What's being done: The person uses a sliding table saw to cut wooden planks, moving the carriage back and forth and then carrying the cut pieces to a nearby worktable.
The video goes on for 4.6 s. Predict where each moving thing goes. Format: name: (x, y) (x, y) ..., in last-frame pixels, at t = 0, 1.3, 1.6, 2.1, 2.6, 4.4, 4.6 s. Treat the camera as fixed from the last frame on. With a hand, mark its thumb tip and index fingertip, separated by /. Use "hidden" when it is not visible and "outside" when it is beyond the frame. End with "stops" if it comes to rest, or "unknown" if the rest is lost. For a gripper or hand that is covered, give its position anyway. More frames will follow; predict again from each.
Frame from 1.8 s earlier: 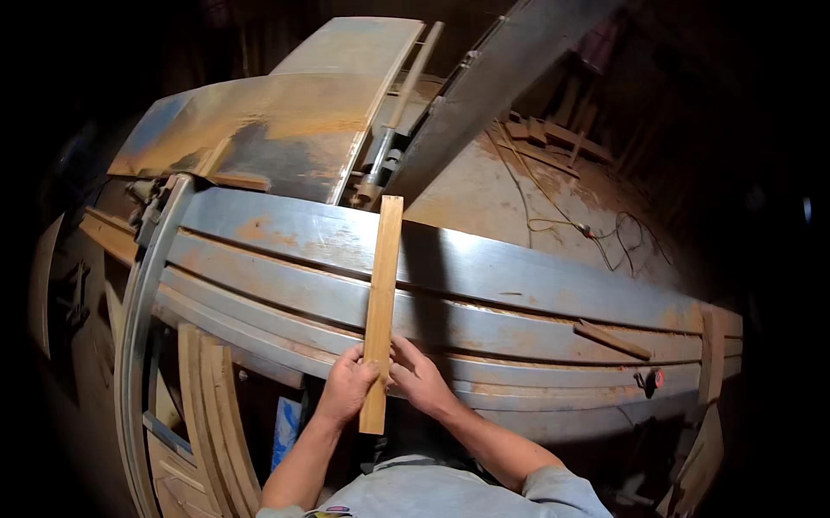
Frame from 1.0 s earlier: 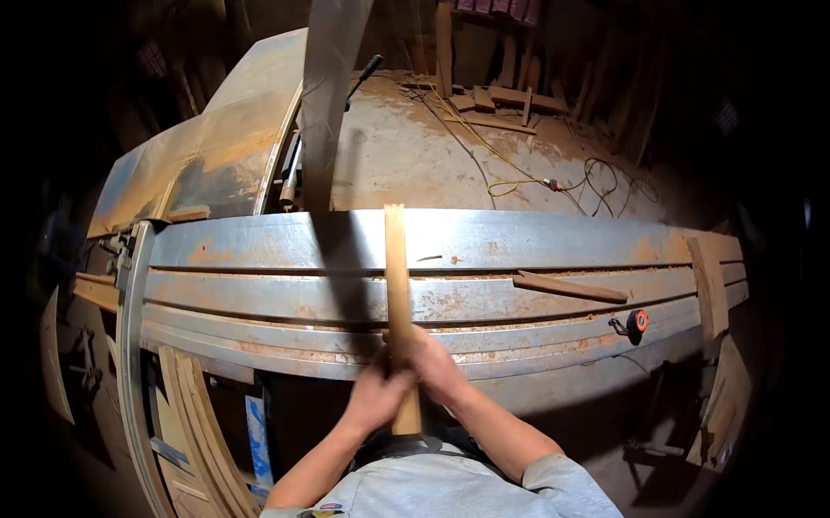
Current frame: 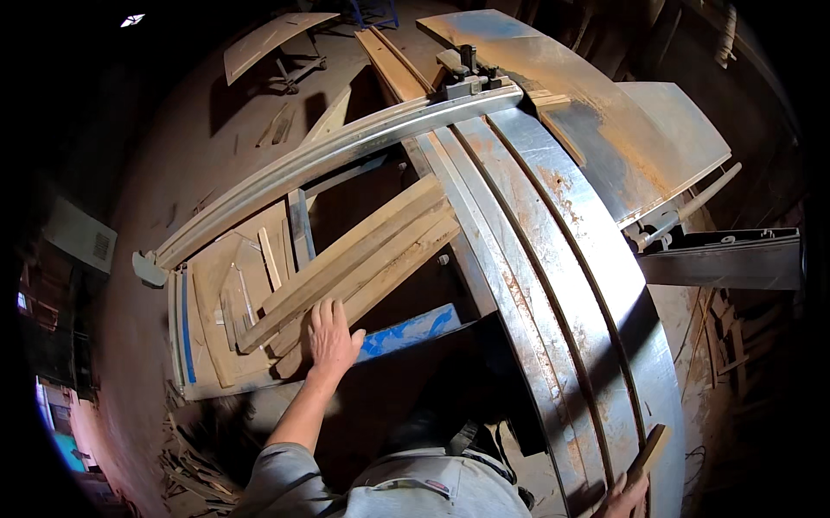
short wooden plank: (635, 473) (652, 450) stops
light brown wood-grain plank: (372, 293) (375, 285) (417, 266) (379, 232) (379, 223) (449, 156) (449, 155)
metal sliding saw carriage with fence: (571, 291) (571, 291) (571, 291) (571, 291) (560, 275) stops
left hand: (357, 331)/(338, 301) (368, 310)/(346, 290) (403, 289)/(390, 281) (358, 219)/(395, 243) (357, 219)/(389, 246) (438, 166)/(430, 152) (438, 165)/(433, 148)
right hand: (620, 473)/(642, 467) (542, 423)/(577, 391) (542, 420)/(573, 392) (540, 422)/(572, 394) (537, 424)/(566, 396) (527, 441)/(560, 419) (527, 440)/(561, 418)

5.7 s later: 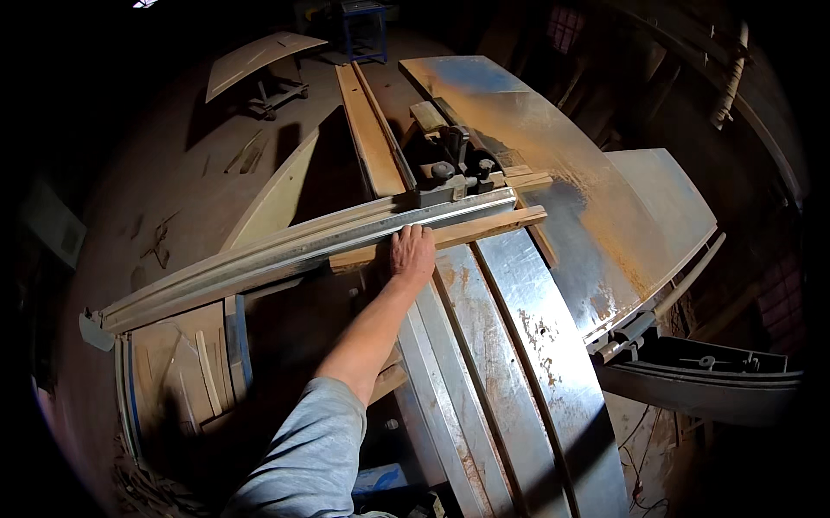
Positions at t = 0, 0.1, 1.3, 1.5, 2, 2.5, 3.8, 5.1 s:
light brown wood-grain plank: (438, 237) (439, 237) (441, 230) (442, 228) (440, 228) (432, 227) (423, 239) (459, 275)
left hand: (427, 241)/(426, 237) (428, 242)/(427, 237) (424, 245)/(407, 210) (423, 243)/(408, 209) (423, 243)/(408, 211) (425, 241)/(409, 210) (419, 248)/(414, 239) (465, 273)/(467, 295)

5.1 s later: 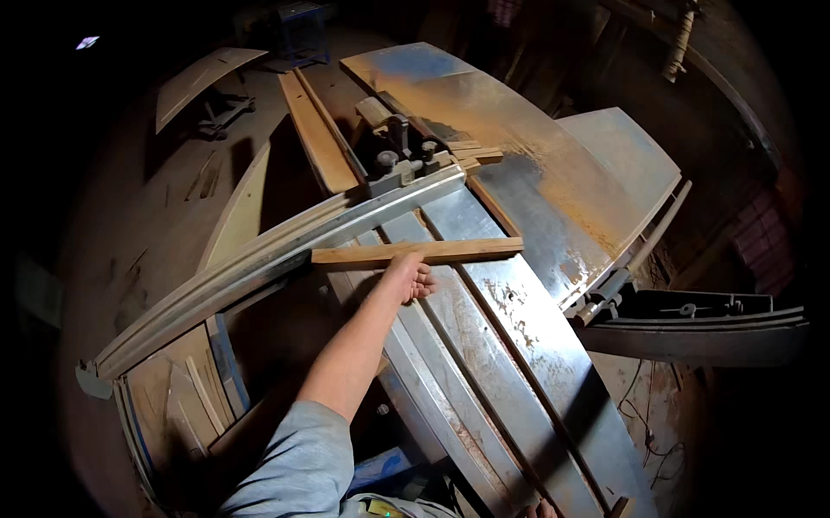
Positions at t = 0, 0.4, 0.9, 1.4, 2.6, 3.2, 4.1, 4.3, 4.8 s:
light brown wood-grain plank: (418, 253) (414, 256) (411, 236) (404, 222) (399, 214) (398, 215) (401, 210) (400, 210) (389, 210)
metal sliding saw carriage with fence: (493, 356) (489, 357) (488, 345) (482, 346) (445, 307) (439, 306) (497, 332) (497, 333) (494, 338)
left hand: (423, 250)/(429, 271) (401, 266)/(392, 249) (406, 252)/(395, 233) (400, 239)/(390, 225) (399, 229)/(389, 200) (398, 228)/(388, 198) (388, 225)/(375, 194) (389, 224)/(376, 194) (379, 223)/(380, 204)
right hand: outside/(530, 504) outside/(532, 509) outside/(534, 511) outside/(530, 515) outside/(534, 509) outside/(536, 508) outside/(532, 496) outside/(523, 503) (502, 511)/(526, 494)

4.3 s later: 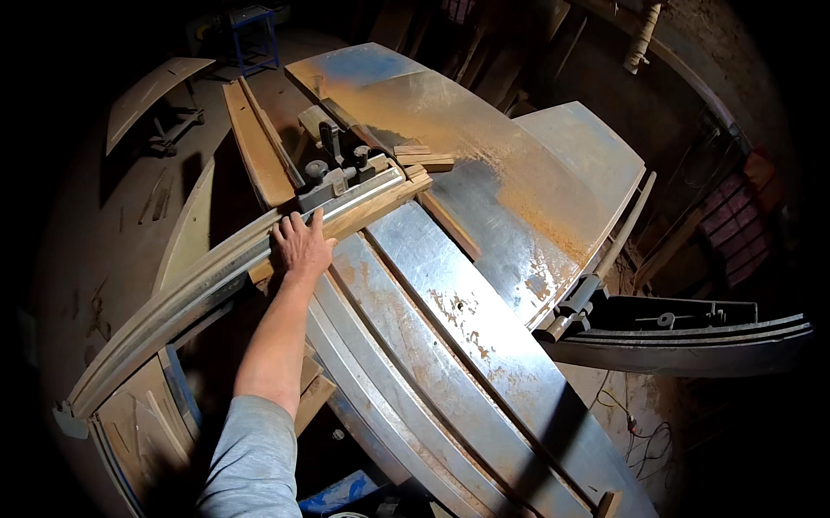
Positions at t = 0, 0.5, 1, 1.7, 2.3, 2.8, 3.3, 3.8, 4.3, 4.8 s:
light brown wood-grain plank: (342, 225) (328, 233) (331, 245) (154, 496) (130, 489) (140, 512) (147, 512) stops
metal sliding saw carriage with fence: (450, 369) (450, 369) (455, 373) (434, 376) (454, 398) stops
left hand: (333, 242)/(316, 209) (322, 241)/(322, 221) (326, 250)/(323, 243) (190, 438)/(201, 434) (157, 480)/(154, 486) (160, 481)/(152, 477) (218, 455)/(205, 448) (207, 473)/(195, 462) (215, 466)/(201, 451) (202, 470)/(193, 454)
right hand: outside/(505, 515) outside/(507, 508) outside/(509, 506) (490, 501)/(513, 480) (461, 486)/(479, 461) (428, 484)/(436, 455) (409, 481)/(415, 450) (473, 458)/(486, 443) (468, 485)/(479, 461) (457, 492)/(472, 468)

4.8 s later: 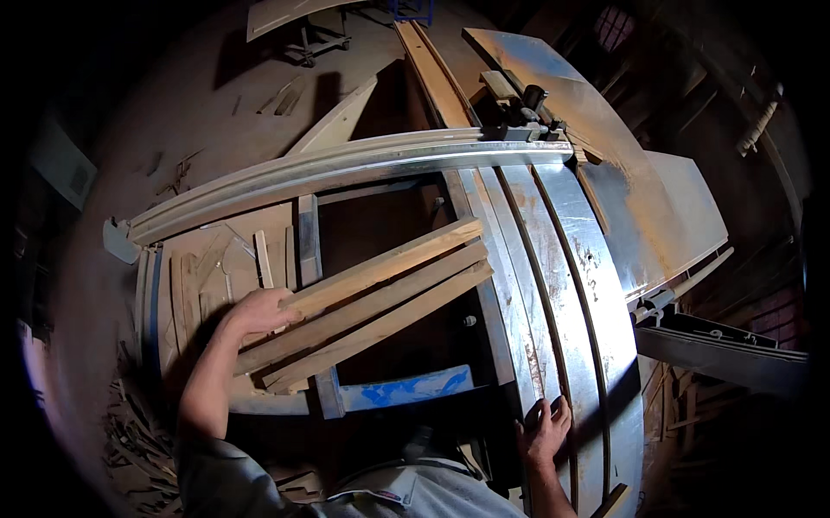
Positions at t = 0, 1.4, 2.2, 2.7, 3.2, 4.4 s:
pale tan wooden plank: (370, 271) (370, 248) (367, 255) (365, 259) (360, 261) (390, 213)
left hand: (298, 319)/(290, 304) (334, 285)/(391, 295) (353, 297)/(378, 297) (357, 291)/(384, 296) (356, 286)/(375, 295) (380, 353)/(391, 333)

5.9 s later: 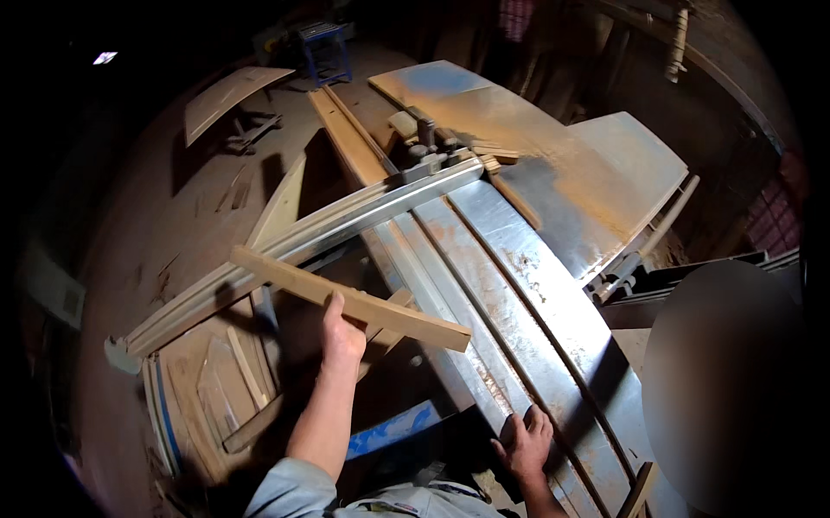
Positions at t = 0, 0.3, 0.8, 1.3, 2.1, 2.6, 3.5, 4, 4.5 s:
pale tan wooden plank: (350, 300) (413, 262) (450, 244) (447, 240) (456, 213) (456, 208) (456, 204) (453, 200) (457, 195)
metal sliding saw carriage with fence: (525, 337) (526, 330) (513, 320) (514, 319) (511, 311) (515, 314) stops
left hand: (338, 290)/(344, 287) (411, 254)/(414, 254) (468, 234)/(476, 250) (428, 252)/(424, 236) (445, 225)/(439, 215) (445, 220)/(440, 208) (437, 220)/(432, 210) (435, 216)/(430, 207) (428, 217)/(410, 194)
right hand: (496, 443)/(515, 418) (495, 446)/(514, 423) (497, 446)/(519, 421) (498, 447)/(520, 423) (501, 452)/(522, 426) (497, 452)/(520, 427) (500, 453)/(525, 428) (520, 450)/(529, 444) (504, 452)/(530, 438)

